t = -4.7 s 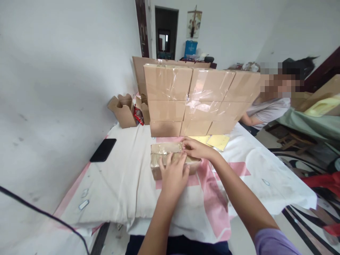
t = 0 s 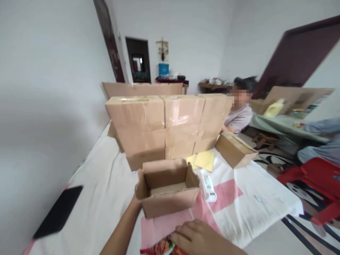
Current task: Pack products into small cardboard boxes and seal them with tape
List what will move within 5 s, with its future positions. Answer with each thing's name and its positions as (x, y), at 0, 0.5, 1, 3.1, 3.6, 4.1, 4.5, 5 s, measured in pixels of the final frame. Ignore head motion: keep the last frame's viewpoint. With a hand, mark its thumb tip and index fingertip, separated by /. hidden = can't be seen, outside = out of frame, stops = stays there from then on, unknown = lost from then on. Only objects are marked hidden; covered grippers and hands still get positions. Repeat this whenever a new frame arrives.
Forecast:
small cardboard box with tape on its flaps: hidden hidden (169, 189) hidden hidden hidden (170, 198) (170, 198)
red snack packet: (162, 248) (161, 185) (169, 198) hidden hidden hidden hidden hidden
right hand: (176, 247)/(172, 241) (172, 186)/(167, 184) (202, 171)/(196, 166) (218, 181)/(214, 181) (215, 183)/(212, 184) (212, 187)/(211, 183) (212, 187)/(211, 181) (212, 183)/(207, 176)

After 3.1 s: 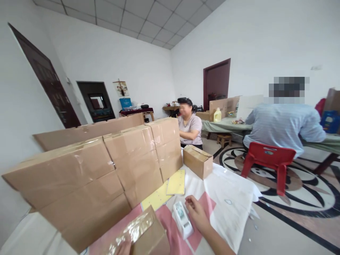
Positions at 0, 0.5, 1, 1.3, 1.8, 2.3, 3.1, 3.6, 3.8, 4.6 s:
strip of clear tape: hidden hidden hidden hidden hidden hidden (183, 245) outside outside (135, 252)
right hand: (186, 202)/(185, 203) (185, 206)/(184, 208) (185, 212)/(183, 208) (184, 212)/(182, 205) (183, 207)/(178, 201) (183, 208)/(178, 201) (183, 221)/(179, 217) outside/(145, 251) outside/(138, 253) (131, 244)/(134, 223)

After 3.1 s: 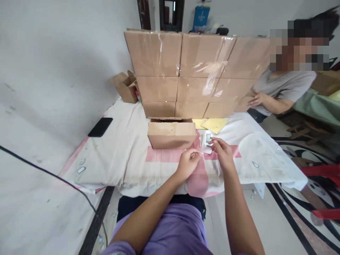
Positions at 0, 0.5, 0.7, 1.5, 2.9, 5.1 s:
small cardboard box with tape on its flaps: (171, 133) (171, 133) (171, 133) (169, 128) (172, 130) (254, 115)
strip of clear tape: (204, 149) (181, 144) (178, 141) (180, 126) hidden hidden
left hand: (200, 155)/(201, 156) (180, 147)/(181, 150) (177, 144)/(179, 147) (163, 129)/(166, 124) (165, 132)/(165, 128) (157, 137)/(159, 133)
right hand: (212, 140)/(209, 139) (180, 139)/(184, 132) (177, 137)/(181, 128) (180, 121)/(184, 114) (180, 127)/(186, 114) (243, 116)/(275, 116)

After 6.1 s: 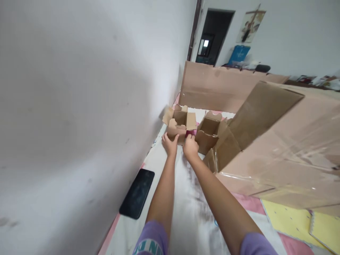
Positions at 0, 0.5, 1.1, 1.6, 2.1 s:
left hand: (178, 136)/(168, 133) (178, 135)/(169, 133) (167, 135)/(168, 133) (168, 135)/(168, 133) (158, 132)/(161, 131)
right hand: (188, 142)/(189, 138) (190, 140)/(189, 139) (188, 145)/(192, 142) (187, 139)/(187, 144) (184, 139)/(181, 144)

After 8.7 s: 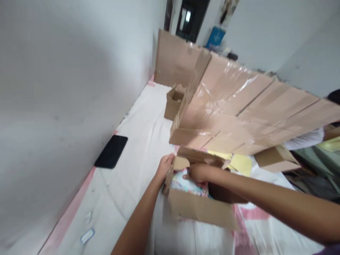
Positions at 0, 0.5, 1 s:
open cardboard box with notched flaps: (199, 190) (193, 183) (224, 212)
pink and white soft packet: (189, 184) (198, 191) (224, 207)
left hand: (175, 152)/(174, 161) (178, 161)/(175, 161) unknown
right hand: (180, 178)/(194, 185) (208, 182)/(211, 183) (253, 206)/(231, 204)

